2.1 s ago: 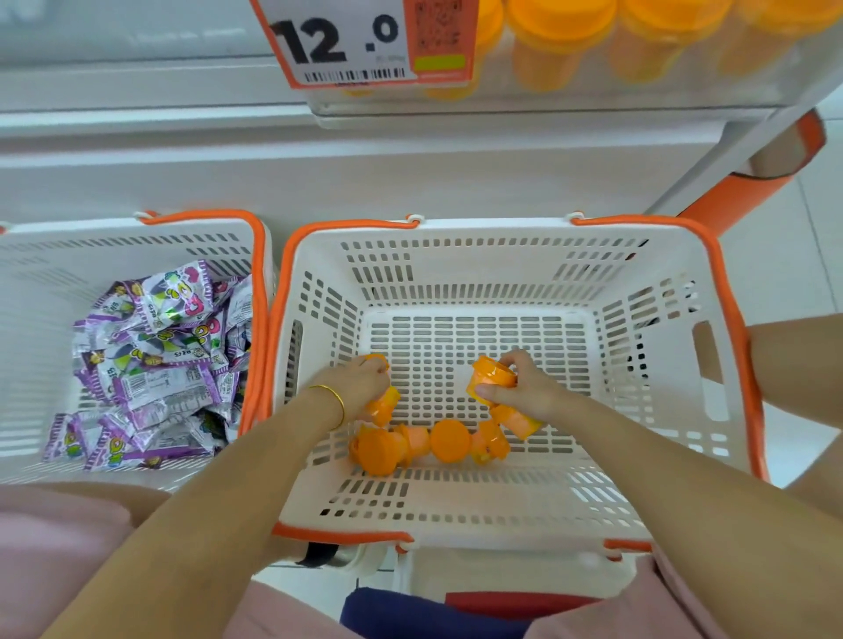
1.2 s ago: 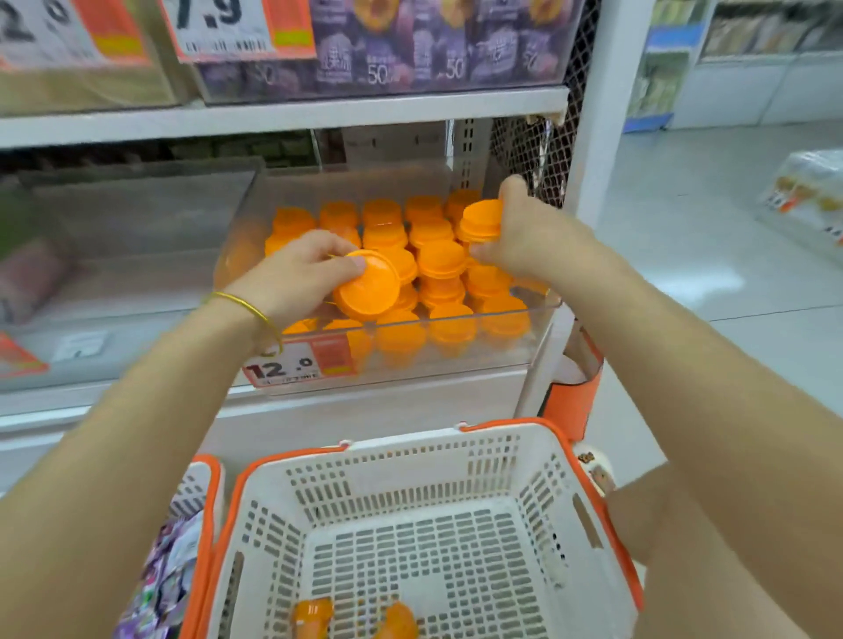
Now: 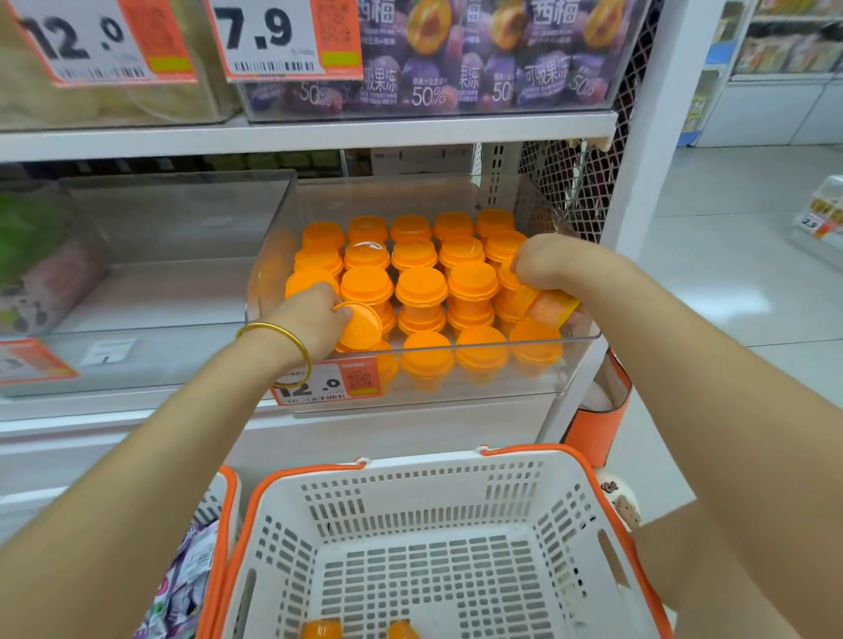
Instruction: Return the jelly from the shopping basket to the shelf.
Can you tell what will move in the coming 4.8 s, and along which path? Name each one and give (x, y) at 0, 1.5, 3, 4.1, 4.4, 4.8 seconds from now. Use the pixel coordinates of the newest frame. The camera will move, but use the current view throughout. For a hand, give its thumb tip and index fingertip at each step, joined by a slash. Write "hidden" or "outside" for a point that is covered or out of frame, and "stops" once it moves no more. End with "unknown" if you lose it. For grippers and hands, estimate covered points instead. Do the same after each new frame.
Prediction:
orange jelly cups: (356, 327) (339, 330) hidden hidden (320, 332) (320, 332)
orange jelly cups: (540, 303) (525, 275) stops
orange jelly cup: hidden hidden outside (412, 290) (419, 314) (417, 321)
orange jelly cups: (402, 631) (402, 631) outside (493, 305) (489, 321) (494, 320)
left hand: (349, 303)/(338, 313) (306, 321)/(326, 300) outside (438, 328)/(430, 254) (449, 339)/(429, 277) (440, 331)/(440, 284)
right hand: (526, 266)/(524, 283) (365, 315)/(373, 295) outside (489, 278)/(507, 291) (483, 287)/(510, 314) (504, 305)/(511, 295)

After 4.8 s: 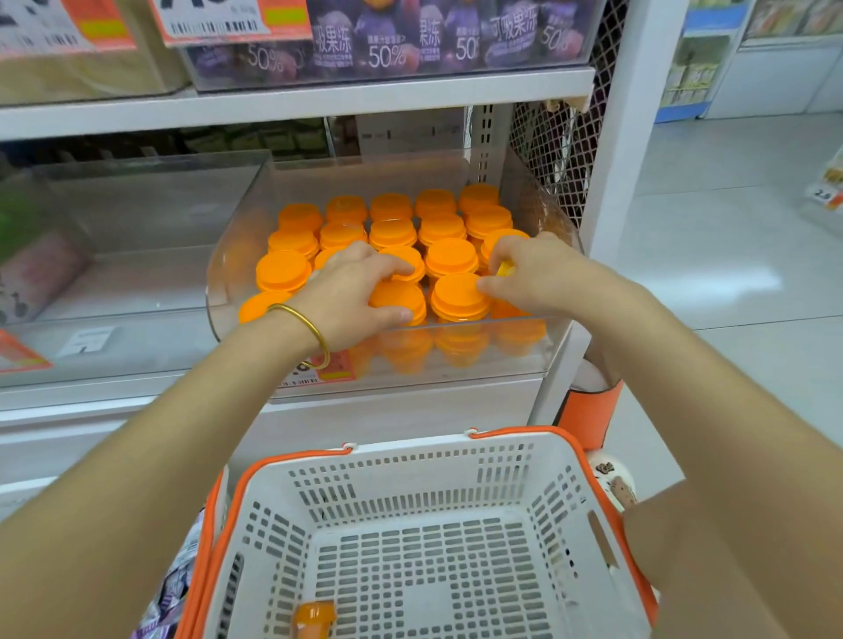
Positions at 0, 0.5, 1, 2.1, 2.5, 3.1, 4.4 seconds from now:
orange jelly cups: (470, 298) (488, 294) (493, 292) stops
orange jelly cups: (314, 621) (314, 621) (314, 621) (314, 621) outside outside (228, 327)
orange jelly cup: hidden hidden hidden outside outside outside (355, 298)
left hand: (413, 311)/(414, 262) (455, 296)/(453, 269) (463, 326)/(471, 291) (350, 552)/(367, 521) outside/(319, 580) outside/(350, 632) (253, 307)/(227, 292)
right hand: (480, 282)/(489, 271) (520, 298)/(508, 258) (503, 311)/(522, 253) (419, 607)/(421, 594) outside outside (341, 313)/(355, 273)

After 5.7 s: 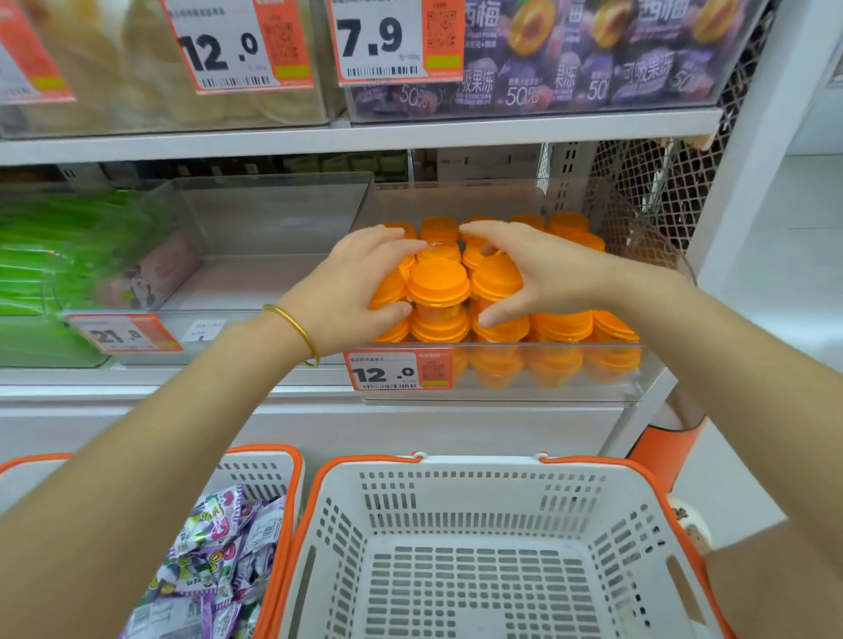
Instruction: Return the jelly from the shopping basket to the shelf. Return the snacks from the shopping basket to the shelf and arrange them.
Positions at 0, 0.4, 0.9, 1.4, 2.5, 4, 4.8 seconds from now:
orange jelly cups: (418, 285) (418, 257) stops
orange jelly cup: (498, 283) (502, 253) stops
white shopping basket with orange handles: (490, 586) (490, 586) (490, 586) (490, 586) outside outside outside
white shopping basket with orange handles: (178, 553) (178, 553) (178, 553) (178, 553) (178, 553) (178, 553) (159, 581)
clear bin with 12.0 price tag: (514, 292) (515, 292) (519, 287) (511, 261) (496, 316) stops
left hand: (415, 300)/(425, 234) (418, 350)/(388, 257) (425, 349)/(383, 236) (430, 308)/(381, 212) (288, 626)/(307, 529) (417, 525)/(412, 483) (322, 563)/(288, 515)
right hand: (472, 323)/(457, 222) (517, 355)/(539, 344) (505, 346)/(527, 345) (502, 308)/(520, 306) (352, 509)/(362, 497) (430, 638)/(458, 561) (530, 552)/(545, 498)

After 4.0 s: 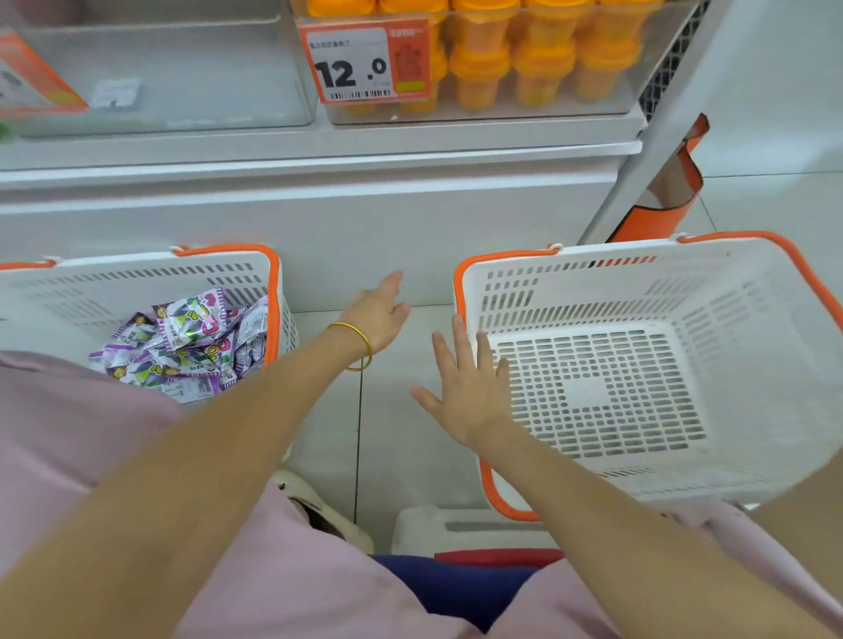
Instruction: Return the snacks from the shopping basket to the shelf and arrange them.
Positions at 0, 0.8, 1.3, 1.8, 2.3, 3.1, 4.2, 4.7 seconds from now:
white shopping basket with orange handles: (619, 375) (770, 345) hidden hidden hidden hidden hidden hidden
white shopping basket with orange handles: (151, 336) (153, 354) (120, 389) (133, 389) stops
clear bin with 21.8 price tag: (158, 66) (158, 66) (158, 66) (158, 66) outside (158, 24) (217, 52) (217, 52)
purple QQ candy packet: hidden hidden hidden hidden (154, 289) (154, 289) (121, 341) (74, 354)
purple QQ candy packet: hidden hidden hidden hidden hidden hidden (198, 322) (175, 332)
left hand: (400, 302)/(393, 268) (312, 340)/(271, 304) (262, 270)/(290, 286) (126, 291)/(128, 280) (21, 146)/outside (27, 199)/outside (121, 334)/(106, 354) (64, 342)/(60, 353)
right hand: (415, 383)/(439, 328) (506, 314)/(524, 271) (335, 268)/(352, 235) (223, 304)/(215, 281) (109, 33)/outside (44, 69)/(75, 55) (193, 327)/(201, 328) (201, 298)/(183, 309)

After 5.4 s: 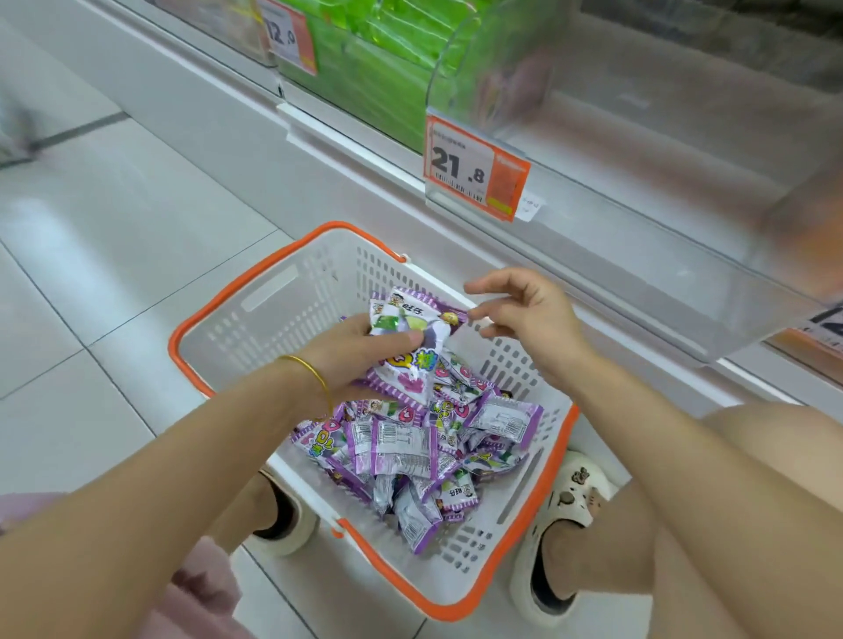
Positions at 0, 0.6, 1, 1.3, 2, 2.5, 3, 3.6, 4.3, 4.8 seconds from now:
purple QQ candy packet: (402, 353) (374, 337) (409, 340) (431, 328) (518, 237) (571, 99) stops
purple QQ candy packet: (429, 316) (380, 333) (414, 335) (433, 322) (516, 235) (579, 100) (575, 91) stops
purple QQ candy packet: hidden (434, 366) (467, 332) (473, 328) (517, 240) (567, 100) stops
purple QQ candy packet: hidden hidden hidden hidden hidden hidden hidden hidden (386, 323) (416, 311)
purple QQ candy packet: hidden hidden hidden hidden hidden hidden hidden hidden (432, 368) (463, 348)
left hand: (425, 338)/(425, 333) (382, 321)/(371, 329) (412, 320)/(386, 329) (444, 309)/(432, 313) (502, 197)/(499, 204) (501, 131)/(493, 112) (507, 117)/(497, 111) (437, 242)/(431, 221) (381, 325)/(384, 298) (431, 314)/(441, 315)
right hand: (489, 321)/(477, 300) (449, 377)/(455, 370) (475, 333)/(473, 328) (481, 346)/(496, 325) (489, 249)/(472, 203) (539, 103)/(558, 97) (533, 98)/(586, 107) (485, 223)/(490, 204) (464, 385)/(436, 356) (466, 368)/(458, 287)

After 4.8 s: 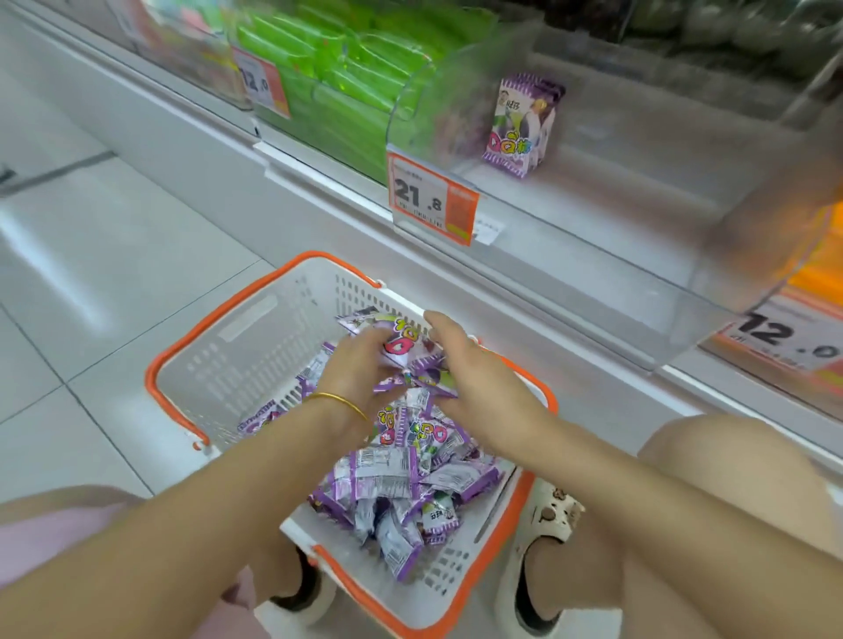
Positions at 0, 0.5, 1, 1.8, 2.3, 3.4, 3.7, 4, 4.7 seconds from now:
purple QQ candy packet: (382, 335) (385, 323) (394, 339) (302, 342) (320, 376) (336, 374) (368, 362) (467, 277) (494, 126)
purple QQ candy packet: (428, 369) (445, 351) (432, 368) (309, 349) (325, 380) (340, 383) (374, 368) (471, 281) (490, 131)
purple QQ candy packets: hidden hidden hidden (376, 394) (383, 377) (421, 388) (431, 364) (472, 284) (485, 135)
left hand: (396, 337)/(406, 338) (402, 326)/(404, 317) (421, 304)/(440, 335) (336, 342)/(328, 339) (337, 361)/(315, 357) (348, 354)/(322, 354) (379, 297)/(377, 327) (407, 152)/(449, 209) (473, 180)/(469, 138)
right hand: (432, 388)/(421, 310) (465, 363)/(440, 332) (427, 324)/(455, 349) (368, 417)/(380, 376) (388, 364)/(380, 379) (414, 368)/(408, 373) (412, 340)/(426, 324) (459, 258)/(424, 234) (462, 130)/(517, 104)

